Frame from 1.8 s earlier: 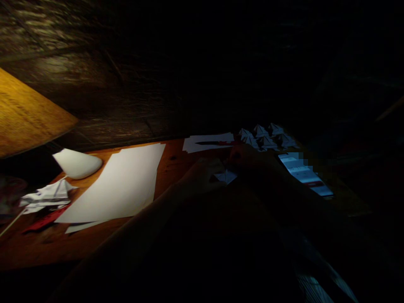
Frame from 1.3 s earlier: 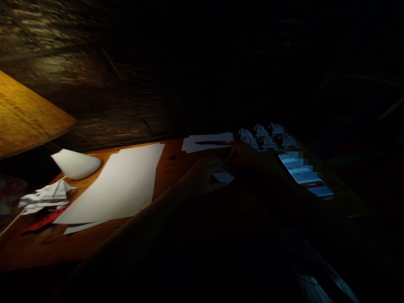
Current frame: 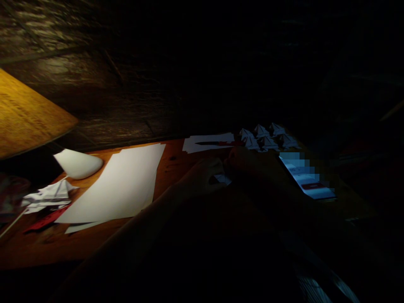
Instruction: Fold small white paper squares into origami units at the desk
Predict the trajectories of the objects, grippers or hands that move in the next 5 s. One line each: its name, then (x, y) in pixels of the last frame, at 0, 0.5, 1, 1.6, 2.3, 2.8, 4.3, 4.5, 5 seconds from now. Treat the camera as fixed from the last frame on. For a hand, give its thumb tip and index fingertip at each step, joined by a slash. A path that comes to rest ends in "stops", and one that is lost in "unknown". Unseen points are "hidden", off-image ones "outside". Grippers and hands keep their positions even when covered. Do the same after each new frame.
right hand: (227, 160)/(230, 162) (226, 160)/(230, 162) (225, 160)/(230, 164) (226, 155)/(228, 153) (232, 162)/(230, 163) (232, 164)/(232, 165) (229, 167)/(230, 162) stops

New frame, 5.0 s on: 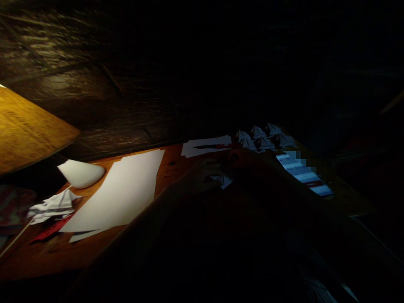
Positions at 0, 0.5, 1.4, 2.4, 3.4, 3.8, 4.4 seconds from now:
left hand: (219, 186)/(224, 176) (219, 184)/(223, 177) (219, 188)/(227, 172) (219, 182)/(221, 170) (215, 172)/(214, 173) stops
right hand: (230, 169)/(228, 164) (230, 168)/(228, 163) (228, 167)/(230, 163) (222, 172)/(224, 165) (227, 170)/(221, 170) (222, 172)/(216, 170) (225, 171)/(218, 172)

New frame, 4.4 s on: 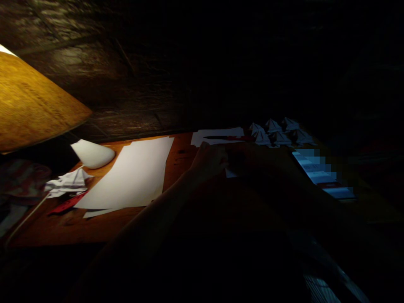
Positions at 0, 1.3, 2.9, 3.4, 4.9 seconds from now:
left hand: (226, 161)/(224, 164) (225, 164)/(225, 163) (220, 168)/(230, 169) (223, 172)/(229, 171) (232, 187)/(239, 161)
right hand: (235, 164)/(227, 163) (235, 165)/(228, 162) (240, 167)/(235, 168) (243, 168)/(237, 171) (241, 164)/(237, 158)

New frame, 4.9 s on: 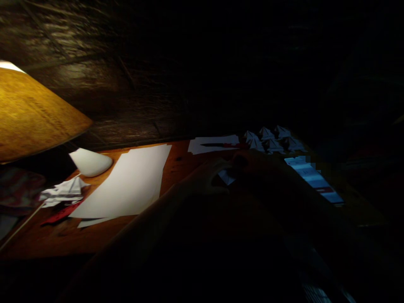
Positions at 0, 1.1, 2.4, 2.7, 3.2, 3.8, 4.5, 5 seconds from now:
small white folded origami paper: (227, 176) (219, 161) (217, 159) (219, 160) (217, 171) (221, 175) (223, 176) (224, 176)
left hand: (228, 194)/(234, 168) (217, 160)/(215, 157) (213, 159)/(212, 153) (210, 165)/(211, 159) (206, 168)/(220, 167) (221, 178)/(231, 177) stops
right hand: (236, 171)/(232, 165) (225, 160)/(225, 160) (227, 160)/(222, 155) (230, 164)/(226, 162) (228, 174)/(222, 172) (236, 174)/(229, 168) (237, 171)/(232, 170) (236, 166)/(232, 166)

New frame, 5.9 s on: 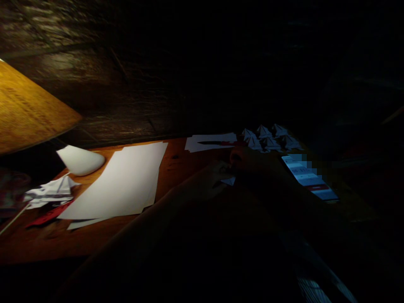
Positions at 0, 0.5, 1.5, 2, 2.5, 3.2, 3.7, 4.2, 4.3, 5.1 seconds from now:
left hand: (226, 185)/(238, 179) (228, 196)/(240, 184) stops

